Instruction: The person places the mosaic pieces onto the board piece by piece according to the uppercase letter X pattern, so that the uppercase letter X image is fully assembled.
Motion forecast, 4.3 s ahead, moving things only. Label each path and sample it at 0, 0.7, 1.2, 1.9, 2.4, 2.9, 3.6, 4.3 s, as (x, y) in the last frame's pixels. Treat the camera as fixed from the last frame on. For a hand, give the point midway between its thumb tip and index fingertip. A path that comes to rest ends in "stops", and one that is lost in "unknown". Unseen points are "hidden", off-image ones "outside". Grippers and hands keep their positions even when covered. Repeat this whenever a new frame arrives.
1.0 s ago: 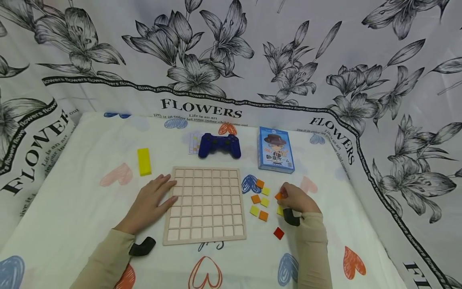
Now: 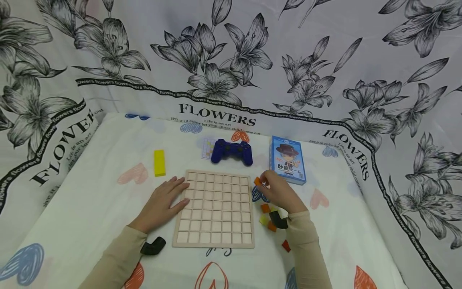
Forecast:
orange square tile: (258, 182) (206, 185) (199, 185) stops
right hand: (254, 187) (201, 188) (195, 188) (195, 188) (215, 188) (260, 201) (270, 214) (271, 213)

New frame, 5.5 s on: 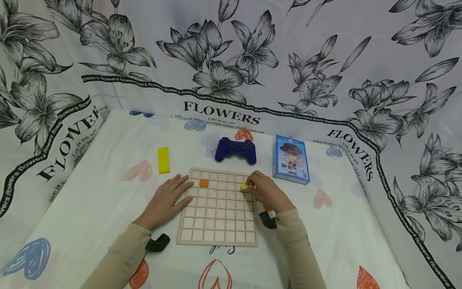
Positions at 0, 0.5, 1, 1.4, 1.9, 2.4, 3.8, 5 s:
orange square tile: (274, 192) (274, 192) (274, 192) (274, 192) (274, 192) (273, 192) (252, 183) (214, 193)
right hand: (242, 189) (237, 189) (235, 188) (235, 189) (270, 189) (268, 194) (247, 186) (209, 195)

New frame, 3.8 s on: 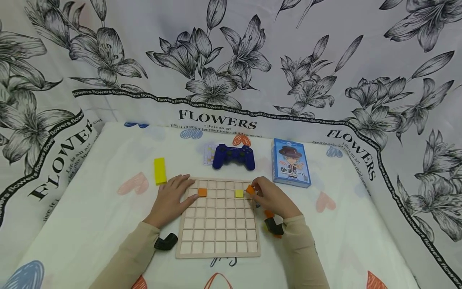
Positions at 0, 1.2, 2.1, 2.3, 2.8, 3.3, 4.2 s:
orange square tile: (250, 189) (211, 201) stops
yellow square tile: (296, 228) (296, 228) (296, 228) (296, 228) (296, 228) (295, 228) (291, 218)
right hand: (245, 192) (207, 204) (215, 202) (237, 205) (287, 223) (290, 232) (289, 222)

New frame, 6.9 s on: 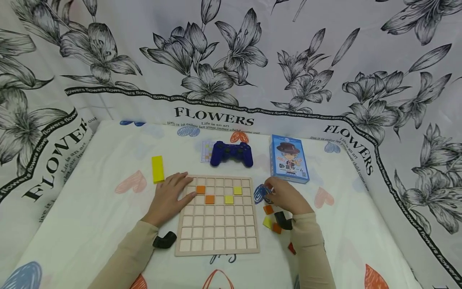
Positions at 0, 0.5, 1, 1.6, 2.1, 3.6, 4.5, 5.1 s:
yellow square tile: hidden (277, 201) (278, 200) (274, 201) (232, 202) (217, 210) stops
right hand: (261, 194) (273, 202) (272, 203) (270, 204) (227, 206) (212, 214) (280, 251) (284, 253)

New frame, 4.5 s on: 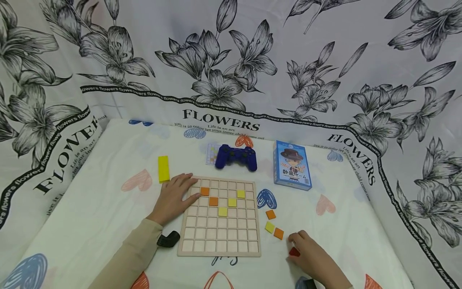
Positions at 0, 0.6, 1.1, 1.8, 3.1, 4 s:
red square tile: (294, 252) (293, 252) (274, 232) (219, 219) (212, 220) (213, 221)
right hand: (282, 255) (286, 257) (269, 240) (215, 225) (206, 224) (262, 215)

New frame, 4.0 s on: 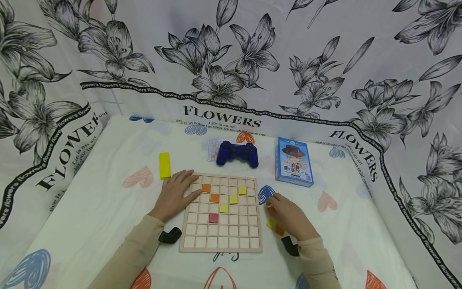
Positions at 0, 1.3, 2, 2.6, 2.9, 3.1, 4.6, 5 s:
orange square tile: hidden (258, 209) (236, 220) stops
right hand: (263, 212) (254, 214) (231, 224) (227, 223) (227, 223) (227, 222) (277, 239) (276, 238)

